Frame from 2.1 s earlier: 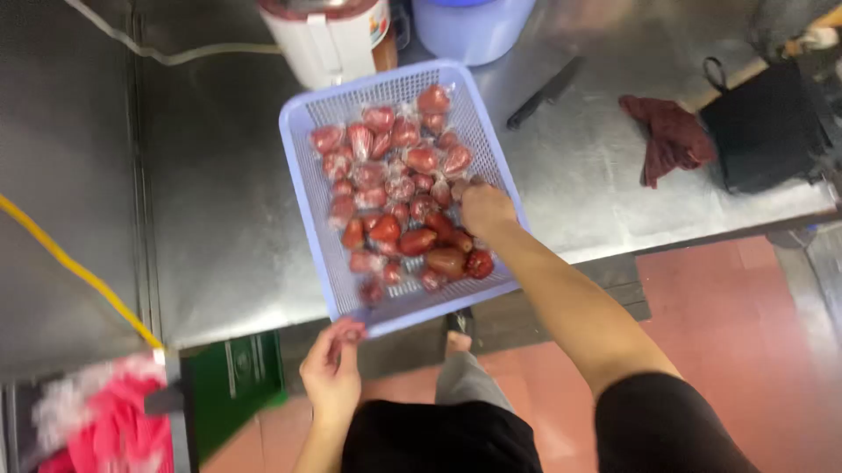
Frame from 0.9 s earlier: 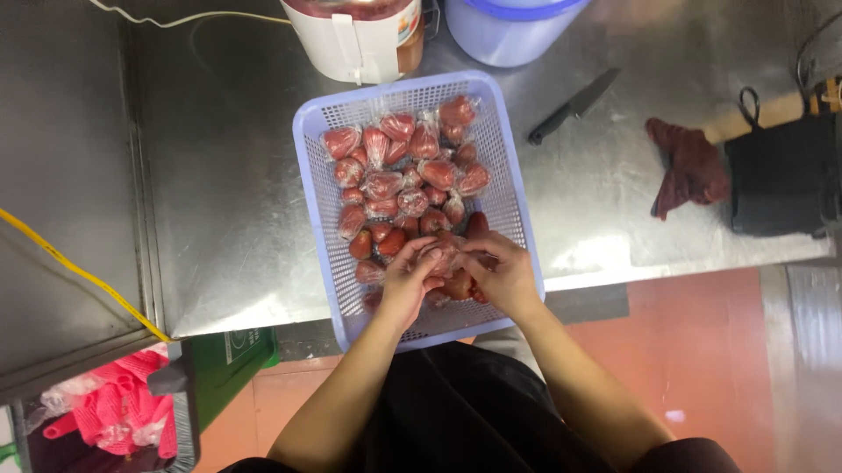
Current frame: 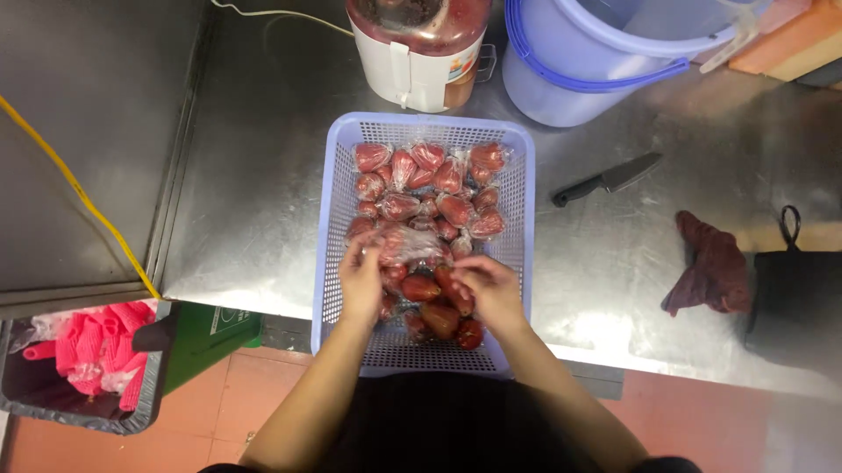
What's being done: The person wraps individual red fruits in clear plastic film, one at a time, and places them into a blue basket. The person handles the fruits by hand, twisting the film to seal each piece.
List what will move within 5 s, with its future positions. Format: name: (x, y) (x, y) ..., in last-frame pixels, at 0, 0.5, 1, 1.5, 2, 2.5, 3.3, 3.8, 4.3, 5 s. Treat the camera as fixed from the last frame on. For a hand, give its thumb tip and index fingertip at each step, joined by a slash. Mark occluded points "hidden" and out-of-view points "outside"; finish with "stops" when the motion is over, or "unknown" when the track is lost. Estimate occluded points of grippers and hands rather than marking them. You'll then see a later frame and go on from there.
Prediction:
red wax apple: (399, 244) (429, 253) (448, 277) (453, 280) (454, 273) (468, 261) hidden hidden hidden hidden
red wax apple: (487, 223) (487, 223) (487, 223) (487, 223) (487, 223) (487, 223) (487, 223) (487, 223) (482, 225) (481, 245)
bunch of clear plastic wrappers: (410, 244) (433, 256) (448, 277) (454, 273) (456, 271) (471, 265) (444, 218) (418, 247) (424, 297) (441, 293)
left hand: (382, 243)/(383, 233) (422, 241)/(418, 238) (442, 268)/(448, 262) (449, 258)/(454, 260) (459, 274)/(461, 259) (448, 250)/(450, 239) (449, 250)/(448, 248) (419, 258)/(417, 257) (401, 257)/(399, 258) (456, 240)/(455, 232)
right hand: (461, 272)/(456, 264) (442, 263)/(442, 255) (458, 274)/(462, 259) (464, 273)/(459, 275) (468, 272)/(471, 270) (500, 278)/(497, 274) (475, 284)/(470, 280) (484, 244)/(482, 236) (495, 242)/(493, 230) (505, 252)/(501, 258)

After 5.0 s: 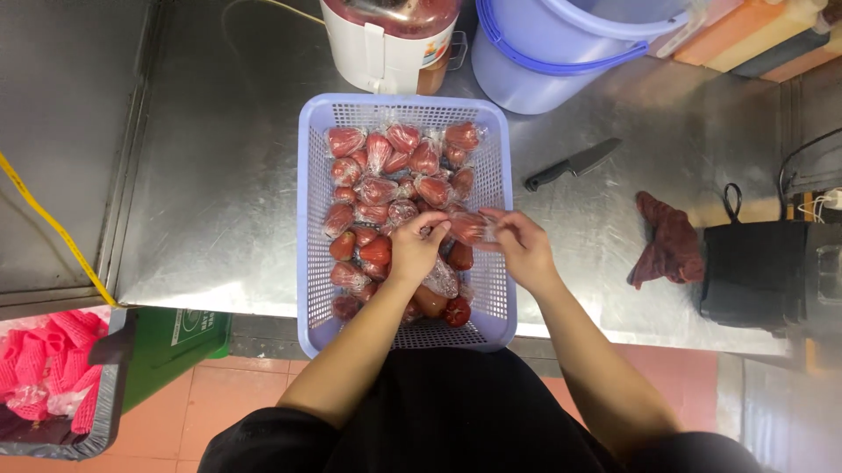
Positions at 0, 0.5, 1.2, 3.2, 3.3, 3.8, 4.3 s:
red wax apple: (468, 227) (480, 253) (455, 251) (418, 188) (425, 196) (435, 181) (431, 191)
bunch of clear plastic wrappers: (441, 279) (411, 308) (440, 302) hidden (421, 222) (426, 233) (417, 259)
left hand: (447, 224)/(444, 216) (450, 237)/(447, 229) (435, 248)/(441, 246) (414, 193)/(427, 193) (419, 175)/(434, 177) (416, 157)/(438, 172) (418, 166)/(436, 187)
right hand: (498, 227)/(495, 234) (521, 254)/(520, 257) (479, 262)/(480, 254) (433, 210)/(430, 180) (451, 213)/(442, 197) (472, 200)/(467, 192) (470, 183)/(469, 177)

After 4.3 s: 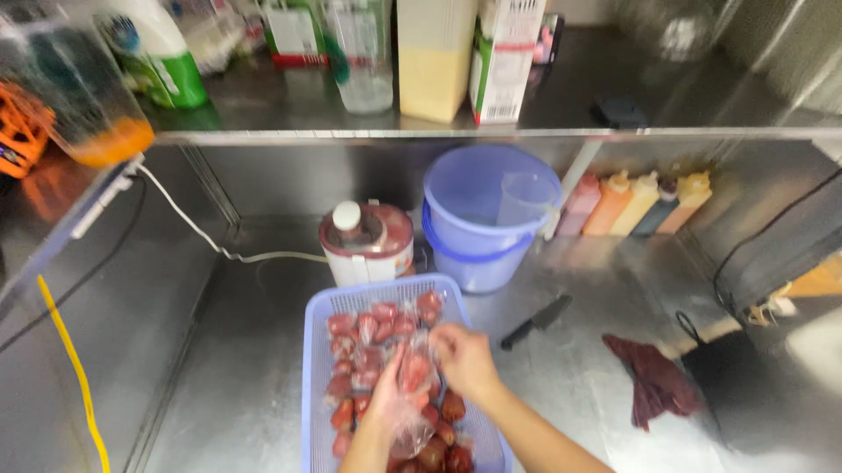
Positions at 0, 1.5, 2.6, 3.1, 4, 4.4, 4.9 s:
red wax apple: (416, 371) (466, 356) (430, 379) (444, 404) (446, 413) stops
red wax apple: (390, 374) (390, 374) (390, 374) (390, 374) (400, 372) (434, 364) (448, 376)
bunch of clear plastic wrappers: (410, 431) (444, 428) (441, 451) outside outside (416, 432) (416, 444)
left hand: (401, 348)/(416, 362) (439, 360)/(441, 356) (423, 378)/(437, 375) (432, 395)/(444, 403) (376, 433)/(371, 436) (415, 376)/(410, 369) (425, 379)/(426, 375)
right hand: (435, 347)/(433, 343) (491, 333)/(495, 339) (436, 352)/(441, 353) (440, 366)/(441, 363) (406, 391)/(400, 361) (446, 383)/(450, 357) (460, 392)/(461, 364)

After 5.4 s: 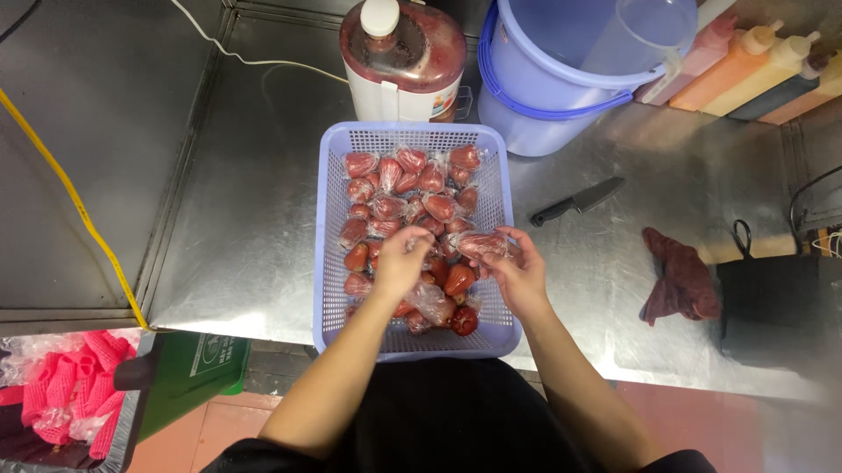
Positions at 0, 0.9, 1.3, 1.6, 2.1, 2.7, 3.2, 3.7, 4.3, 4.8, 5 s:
red wax apple: (483, 246) (501, 256) (464, 250) (449, 260) (447, 243) (464, 248) (515, 253) (492, 260) (463, 279) (458, 286) (460, 288)
bunch of clear plastic wrappers: (429, 301) (397, 300) (444, 318) (442, 318) (446, 309) (446, 311) (451, 323) (444, 331) (428, 332) (418, 326) (417, 326)
left hand: (429, 244)/(434, 243) (419, 251)/(420, 239) (444, 243)/(457, 244) (431, 244)/(453, 247) (432, 244)/(450, 250) (437, 246)/(437, 261) (452, 274)/(468, 255) (483, 281)/(478, 276) (464, 271)/(451, 279) (453, 276)/(447, 270) (460, 269)/(460, 267)
right hand: (489, 255)/(497, 229) (511, 264)/(520, 239) (485, 256)/(482, 237) (468, 263)/(467, 248) (474, 248)/(474, 225) (485, 227)/(485, 226) (538, 224)/(530, 228) (510, 242)/(504, 243) (465, 275)/(466, 267) (466, 279)/(466, 276) (468, 267)/(470, 261)

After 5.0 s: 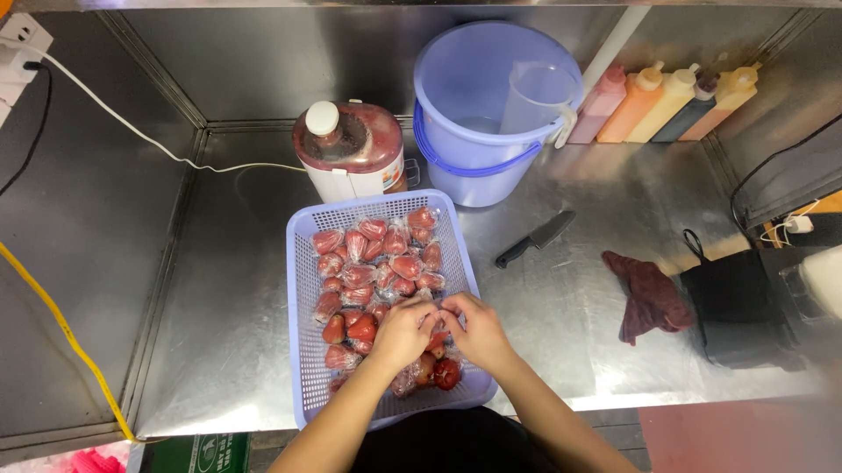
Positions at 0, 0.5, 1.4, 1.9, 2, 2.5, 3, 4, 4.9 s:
red wax apple: (437, 334) (440, 330) (422, 315) (435, 321) (437, 316) (432, 308) (412, 298) (426, 322) (425, 314)
bunch of clear plastic wrappers: (405, 380) (402, 379) (399, 363) (392, 344) (389, 346) (393, 344) (405, 354) (405, 361) (417, 382)
left hand: (437, 317)/(437, 315) (435, 328)/(436, 329) (410, 296)/(391, 281) (423, 290)/(426, 280) (431, 299)/(434, 285) (424, 307)/(426, 307) (395, 293)/(398, 303) (427, 311)/(424, 296) (392, 315)/(409, 315)
right hand: (444, 314)/(445, 308) (452, 296)/(447, 293) (435, 273)/(432, 281) (435, 299)/(433, 299) (436, 299)/(436, 297) (451, 277)/(453, 284) (451, 300)/(446, 310) (435, 305)/(433, 302) (443, 277)/(438, 278)

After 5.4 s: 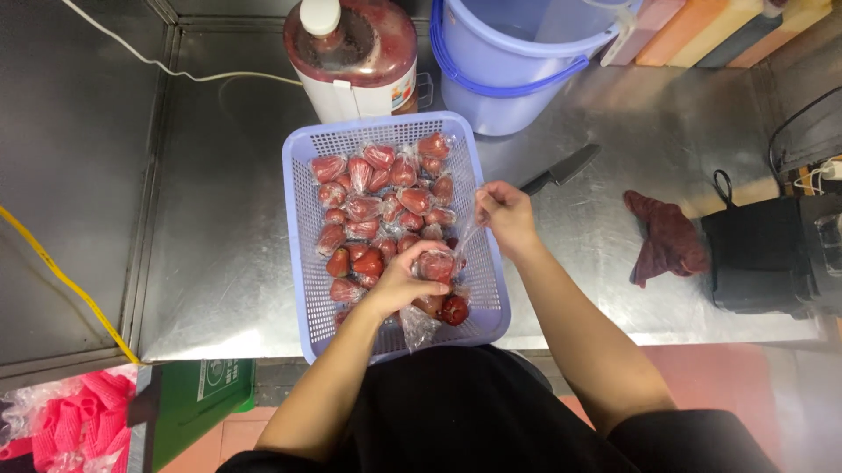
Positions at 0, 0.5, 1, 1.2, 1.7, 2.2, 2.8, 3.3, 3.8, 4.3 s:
red wax apple: (437, 265) (409, 266) (409, 266) (409, 266) hidden hidden hidden hidden hidden hidden
red wax apple: (441, 217) (441, 218) (441, 219) (442, 219) (453, 225) (428, 249) (428, 249) (428, 249) hidden hidden
bunch of clear plastic wrappers: (418, 326) (404, 305) (387, 287) (387, 283) (422, 283) (421, 274) (379, 290) (394, 279) (421, 269) (411, 275)
left hand: (443, 290)/(444, 247) (407, 253)/(407, 249) (382, 247)/(375, 238) (384, 253)/(380, 253) (443, 240)/(435, 215) (420, 226)/(427, 225) (368, 250)/(364, 256) (390, 235)/(390, 233) (427, 220)/(430, 216) (403, 227)/(403, 225)
right hand: (479, 192)/(478, 198) (428, 205)/(421, 199) (443, 227)/(440, 227) (451, 219)/(452, 216) (483, 222)/(481, 222) (470, 237)/(468, 226) (438, 218)/(447, 214) (458, 241)/(457, 239) (474, 234)/(470, 227) (448, 231)/(442, 224)

